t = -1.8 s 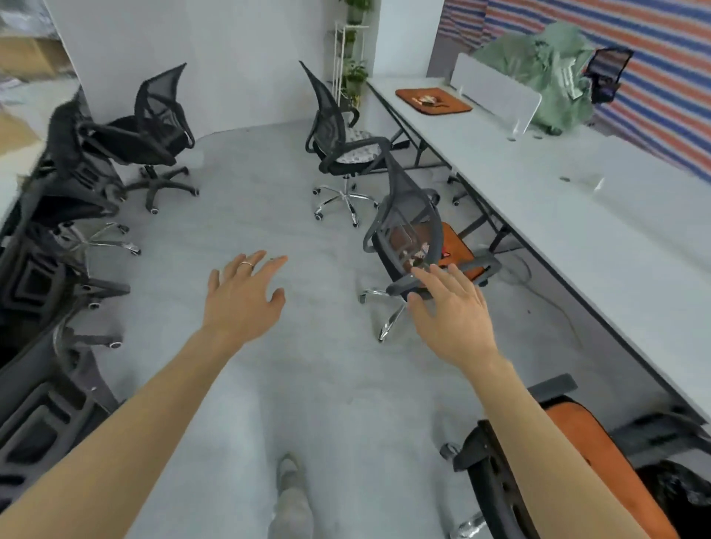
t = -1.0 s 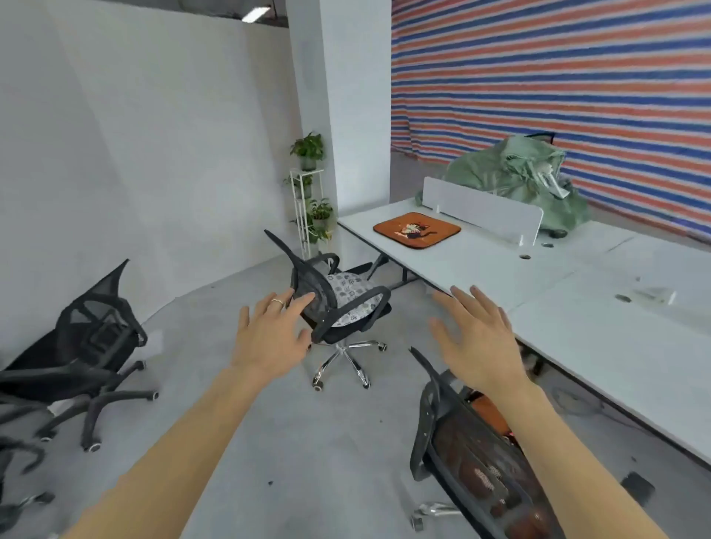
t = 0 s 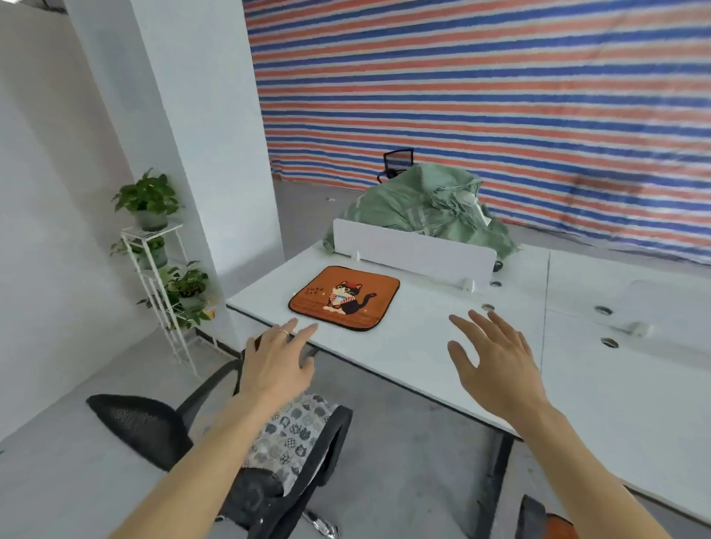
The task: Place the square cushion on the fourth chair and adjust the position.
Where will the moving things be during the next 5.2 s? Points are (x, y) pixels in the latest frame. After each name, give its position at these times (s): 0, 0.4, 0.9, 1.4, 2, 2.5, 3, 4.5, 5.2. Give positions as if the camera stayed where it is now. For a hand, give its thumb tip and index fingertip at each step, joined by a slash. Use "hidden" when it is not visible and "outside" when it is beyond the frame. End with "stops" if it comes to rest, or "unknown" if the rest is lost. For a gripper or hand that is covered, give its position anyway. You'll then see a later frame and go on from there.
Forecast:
orange square cat cushion: (344, 297) (344, 297) (344, 297) (344, 297) (345, 294) (406, 297) (419, 342) (551, 352) outside
left hand: (310, 355)/(313, 321) (370, 317)/(372, 297) (376, 341)/(380, 330) (371, 333)/(366, 321) (367, 306)/(369, 301) (420, 294)/(429, 286) (431, 352)/(434, 357) (507, 285)/(503, 299) outside
right hand: (454, 344)/(454, 316) (451, 306)/(452, 292) (435, 354)/(437, 351) (437, 350)/(443, 341) (436, 349)/(443, 340) (460, 287)/(451, 307) (465, 368)/(467, 364) (648, 390)/(648, 410) unknown

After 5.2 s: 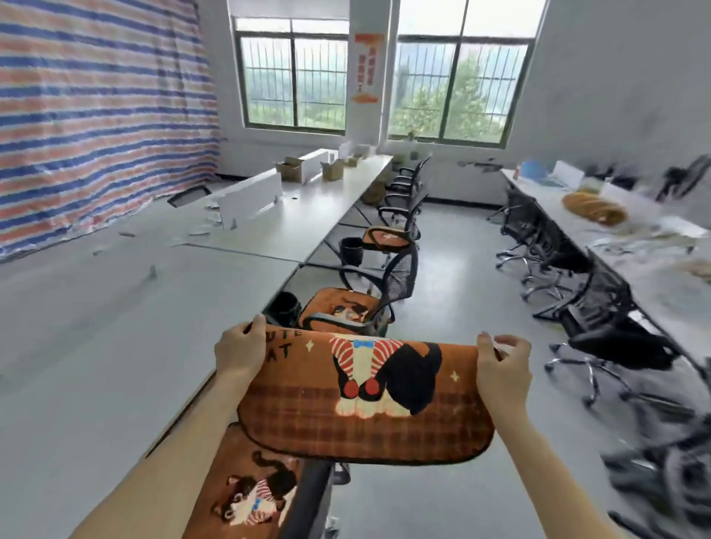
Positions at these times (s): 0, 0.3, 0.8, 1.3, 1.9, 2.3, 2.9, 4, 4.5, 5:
orange square cat cushion: (367, 378) (439, 339) (462, 255) (476, 230) (471, 204) (468, 192) (477, 178) (459, 162) (440, 157) (416, 157)
left hand: (259, 314)/(259, 346) (342, 281)/(340, 309) (396, 226)/(396, 238) (428, 204)/(427, 210) (432, 185)/(428, 188) (436, 172)/(435, 177) (450, 168)/(445, 174) (439, 150)/(436, 156) (419, 150)/(422, 154) (399, 157)/(397, 161)
right hand: (486, 333)/(498, 340) (545, 319)/(551, 323) (532, 247)/(529, 249) (528, 220)/(528, 227) (508, 197)/(511, 205) (495, 196)/(496, 199) (505, 171)/(504, 177) (480, 158)/(480, 162) (453, 148)/(453, 152) (423, 147)/(424, 146)

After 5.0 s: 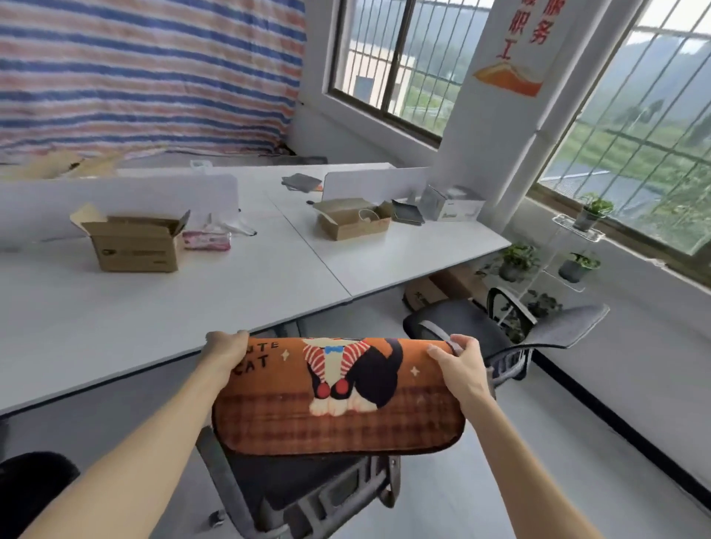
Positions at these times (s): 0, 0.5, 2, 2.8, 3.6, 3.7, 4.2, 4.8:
orange square cat cushion: (339, 381) (328, 402) (305, 445) stops
left hand: (240, 336)/(230, 348) (243, 401)/(245, 399) (260, 482)/(242, 464) (277, 450)/(260, 436) (279, 407)/(268, 393) (270, 412)/(258, 399) (263, 419)/(247, 406) (304, 452)/(276, 462)
right hand: (428, 345)/(447, 337) (382, 361)/(393, 361) (361, 409)/(356, 401) (326, 414)/(329, 394) (294, 382)/(295, 369) (299, 381)/(298, 369) (303, 382)/(309, 365) (332, 431)/(351, 422)

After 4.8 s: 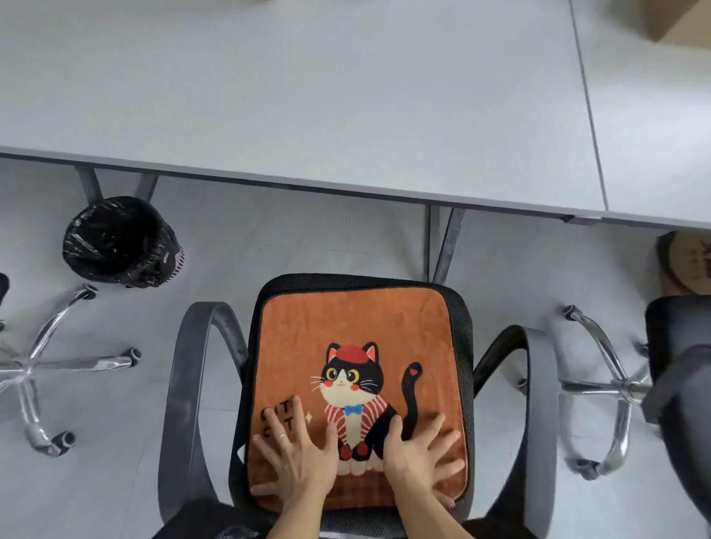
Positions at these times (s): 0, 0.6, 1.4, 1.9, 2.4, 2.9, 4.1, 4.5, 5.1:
left hand: (336, 420)/(298, 397) (340, 431)/(292, 399) (257, 400)/(247, 402) (256, 377)/(256, 381) (255, 390)/(248, 391) (251, 385)/(251, 390) (322, 390)/(289, 350) (313, 426)/(274, 385) (300, 425)/(271, 383)
right hand: (397, 415)/(437, 417) (394, 419)/(441, 417) (453, 395)/(465, 391) (465, 408)/(469, 410) (464, 403)/(469, 409) (467, 397)/(472, 400) (419, 381)/(445, 357) (412, 406)/(456, 400) (420, 432)/(449, 423)

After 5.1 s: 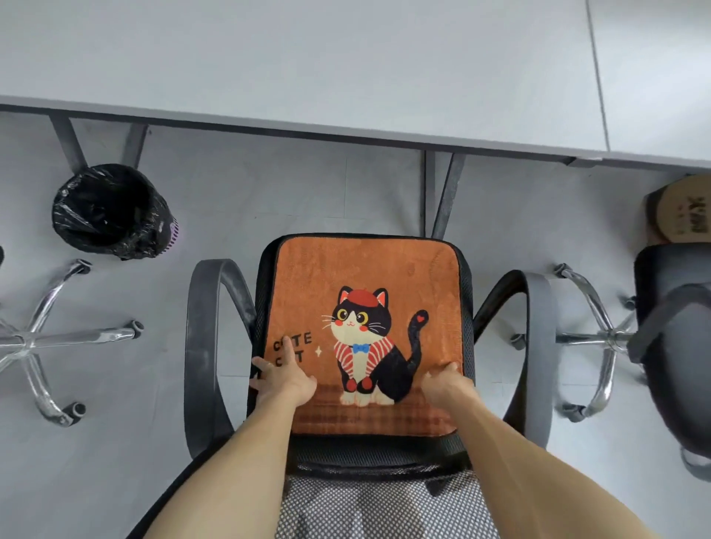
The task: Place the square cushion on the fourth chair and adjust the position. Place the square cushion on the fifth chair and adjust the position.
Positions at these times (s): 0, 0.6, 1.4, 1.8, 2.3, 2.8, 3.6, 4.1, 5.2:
left hand: (312, 375)/(281, 338) (385, 235)/(362, 176) unknown
right hand: (425, 376)/(452, 368) (564, 282)/(532, 275) unknown

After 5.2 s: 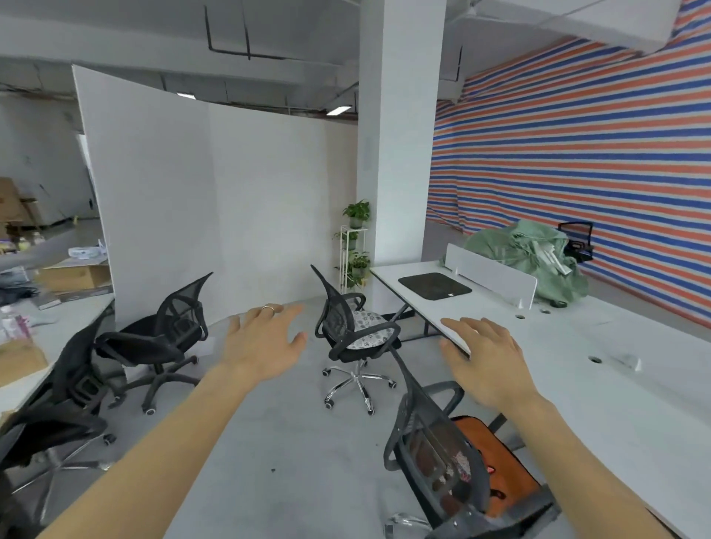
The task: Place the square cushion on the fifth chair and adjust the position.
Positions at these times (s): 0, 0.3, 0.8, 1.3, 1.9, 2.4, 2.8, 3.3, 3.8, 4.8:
orange square cat cushion: (434, 286) (434, 286) (434, 286) (434, 286) (434, 286) (434, 286) (432, 284) (440, 284) (437, 297) (428, 313)
left hand: (302, 329)/(301, 301) (317, 280)/(315, 264) (325, 260)/(324, 252) (379, 265)/(382, 261) (420, 288)/(424, 288) (433, 299)/(435, 295) (425, 296)/(430, 293) (451, 272)/(454, 274) (416, 286)/(415, 287) (415, 292)/(411, 291)
right hand: (447, 340)/(444, 318) (405, 288)/(405, 276) (387, 264)/(389, 258) (418, 270)/(423, 269) (441, 298)/(446, 300) (453, 313)/(463, 314) (454, 315)/(463, 314) (455, 313)/(463, 315) (448, 306)/(447, 315) (452, 312)/(458, 321)

